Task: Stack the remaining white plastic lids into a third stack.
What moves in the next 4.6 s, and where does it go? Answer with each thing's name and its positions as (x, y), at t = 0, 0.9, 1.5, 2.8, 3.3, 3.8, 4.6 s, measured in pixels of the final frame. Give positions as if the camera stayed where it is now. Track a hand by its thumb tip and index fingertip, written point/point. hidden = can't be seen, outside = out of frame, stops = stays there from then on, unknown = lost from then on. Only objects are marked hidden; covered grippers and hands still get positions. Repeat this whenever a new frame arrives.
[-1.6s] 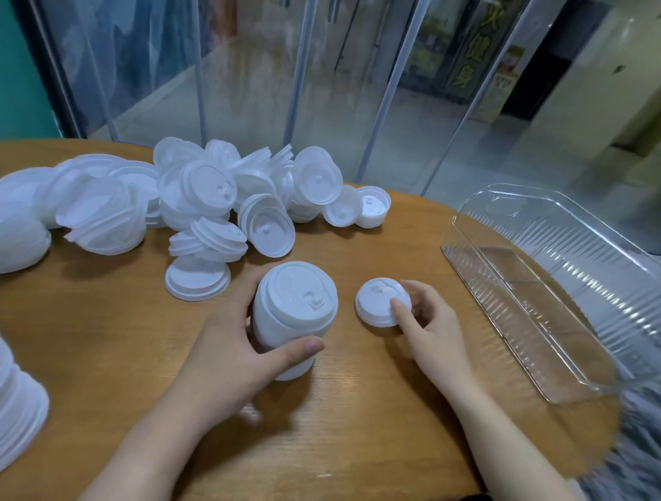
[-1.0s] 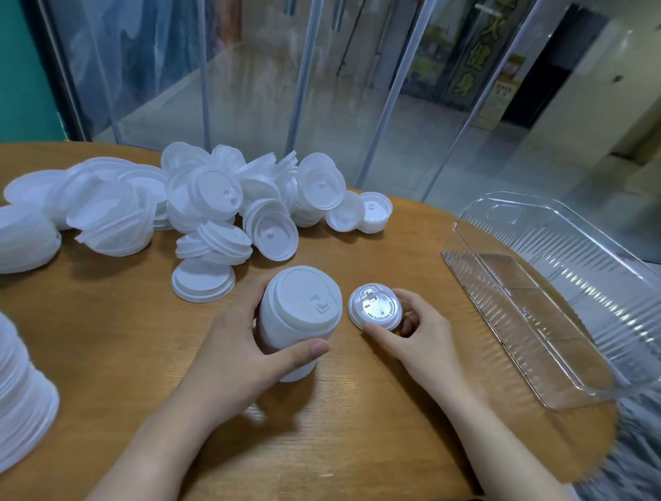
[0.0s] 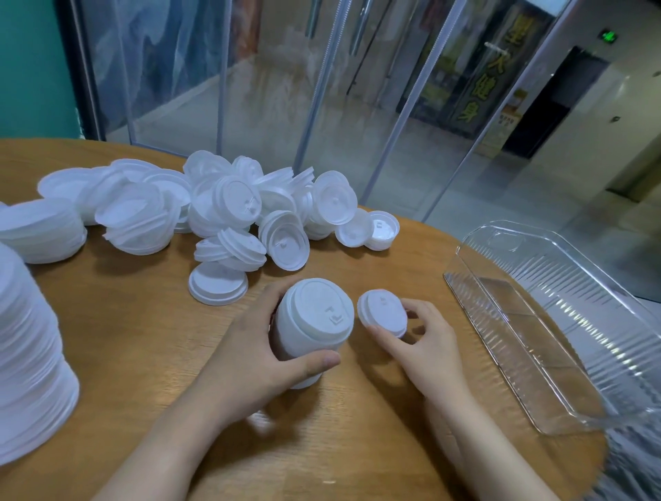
white plastic lid: (382, 313) (318, 306) (316, 304) (316, 304) (316, 304) (316, 304) hidden
white plastic lid: (288, 246) (288, 246) (288, 246) (314, 238) (378, 238) (336, 275) (292, 326)
left hand: (339, 367)/(317, 283) (331, 355)/(318, 287) (337, 369)/(318, 281) (335, 369)/(324, 279) (339, 365)/(330, 281) (338, 361)/(330, 281) (304, 395)/(289, 304)
right hand: (368, 328)/(387, 307) (309, 340)/(319, 283) (347, 290)/(340, 266) (303, 255)/(321, 214) (361, 257)/(389, 227) (321, 309)/(342, 251) (295, 372)/(287, 297)

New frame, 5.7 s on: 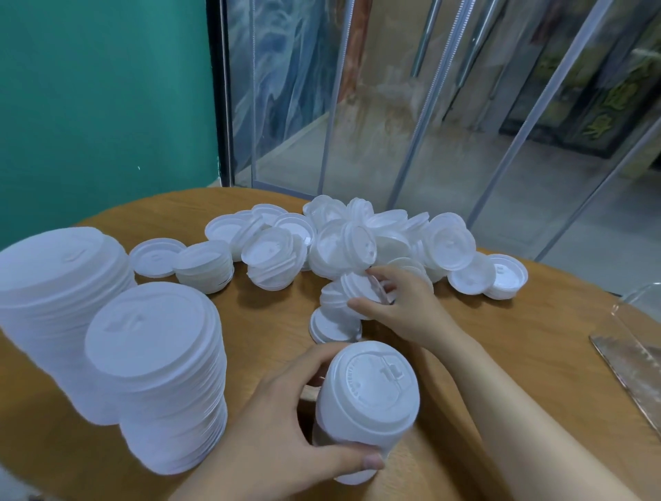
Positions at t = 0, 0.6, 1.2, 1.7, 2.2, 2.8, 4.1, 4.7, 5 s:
white plastic lid: (364, 292) (392, 357) (371, 385) (371, 379) (371, 379) (371, 379) hidden hidden hidden
white plastic lid: hidden hidden (402, 318) (409, 316) (403, 315) (423, 383) (371, 369) stops
white plastic lid: hidden hidden hidden hidden hidden (417, 321) (417, 321) (412, 310) (417, 305)
left hand: (387, 464)/(375, 349) (384, 461)/(371, 355) (379, 459)/(367, 356) (380, 466)/(369, 351) (377, 466)/(367, 350) (386, 467)/(365, 356) (374, 451)/(364, 354) (380, 464)/(368, 353) (381, 466)/(367, 355)
right hand: (348, 301)/(362, 270) (392, 413)/(386, 320) (366, 451)/(360, 346) (385, 329)/(379, 307) (384, 316)/(389, 319) (417, 394)/(431, 343) (359, 412)/(366, 339) (398, 329)/(407, 300) (409, 314)/(413, 309)

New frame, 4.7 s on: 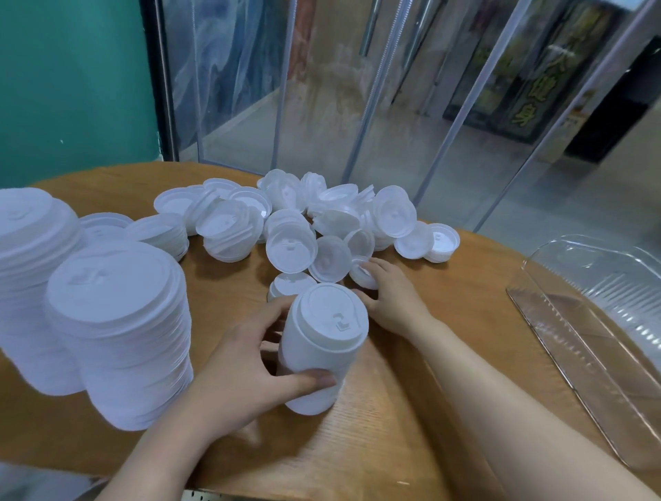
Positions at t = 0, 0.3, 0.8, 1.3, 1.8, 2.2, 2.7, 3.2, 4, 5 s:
white plastic lid: (364, 274) (368, 268) (388, 308) (395, 308) (365, 277) (335, 311) (332, 311) (332, 311) hidden hidden
white plastic lid: (364, 272) (371, 266) (388, 313) (384, 326) (384, 326) (384, 326) (384, 326) (391, 315) (334, 310) (331, 311)
right hand: (351, 290)/(359, 265) (360, 276)/(364, 271) (385, 299)/(390, 280) (374, 325)/(390, 290) (351, 311)/(355, 248) (319, 356)/(320, 276) (376, 322)/(375, 265) (377, 333)/(389, 295) (323, 353)/(326, 276) (366, 262)/(371, 267)

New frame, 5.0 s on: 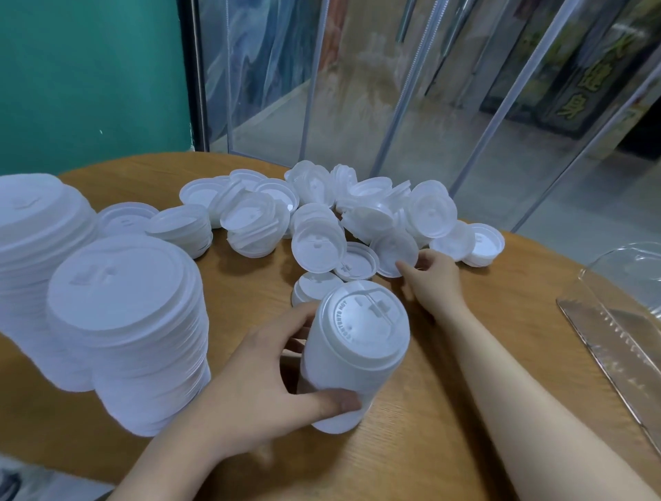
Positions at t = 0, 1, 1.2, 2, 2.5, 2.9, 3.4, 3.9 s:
white plastic lid: (396, 253) (432, 247) (406, 273) (367, 323) stops
white plastic lid: (369, 223) (369, 223) (369, 223) (369, 223) (358, 220) (342, 238) (339, 277) (334, 275)
right hand: (399, 264)/(404, 270) (427, 266)/(441, 235) (417, 311)/(410, 236) (402, 215)/(392, 224) (330, 245)/(343, 251) (360, 222)/(368, 228) (365, 291)/(363, 271) (336, 270)/(364, 292)

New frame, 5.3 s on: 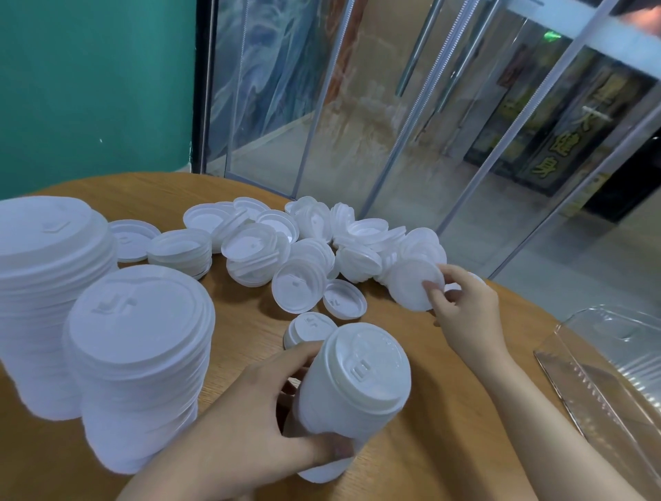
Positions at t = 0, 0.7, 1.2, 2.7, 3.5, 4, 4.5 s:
white plastic lid: (415, 284) (397, 340) (365, 363) (364, 372) (364, 372) hidden hidden
white plastic lid: (344, 300) (344, 300) (344, 300) (361, 294) (377, 304) (371, 328) (359, 370)
left hand: (354, 453)/(358, 347) (404, 468)/(365, 323) (399, 442)/(367, 335) (383, 443)/(367, 347) (390, 452)/(360, 354) (387, 447)/(340, 365) (395, 452)/(345, 378)
right hand: (428, 280)/(424, 273) (435, 340)/(416, 321) (385, 405)/(371, 339) (374, 300)/(369, 314) (354, 314)/(375, 289) unknown

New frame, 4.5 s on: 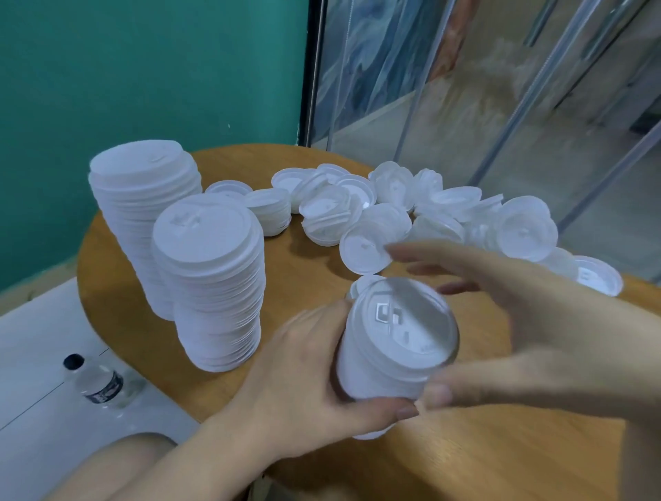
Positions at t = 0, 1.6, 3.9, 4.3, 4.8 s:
white plastic lid: (438, 228) (433, 231) (386, 318) hidden hidden
white plastic lid: hidden hidden (431, 245) (399, 303) (399, 310)
left hand: (424, 412)/(388, 333) (414, 402)/(377, 307) (412, 403)/(384, 319) (418, 395)/(382, 320) (405, 394)/(384, 311)
right hand: (527, 413)/(426, 306) (428, 226)/(435, 198) (447, 271)/(434, 212) (438, 392)/(372, 259) (457, 341)/(398, 255)

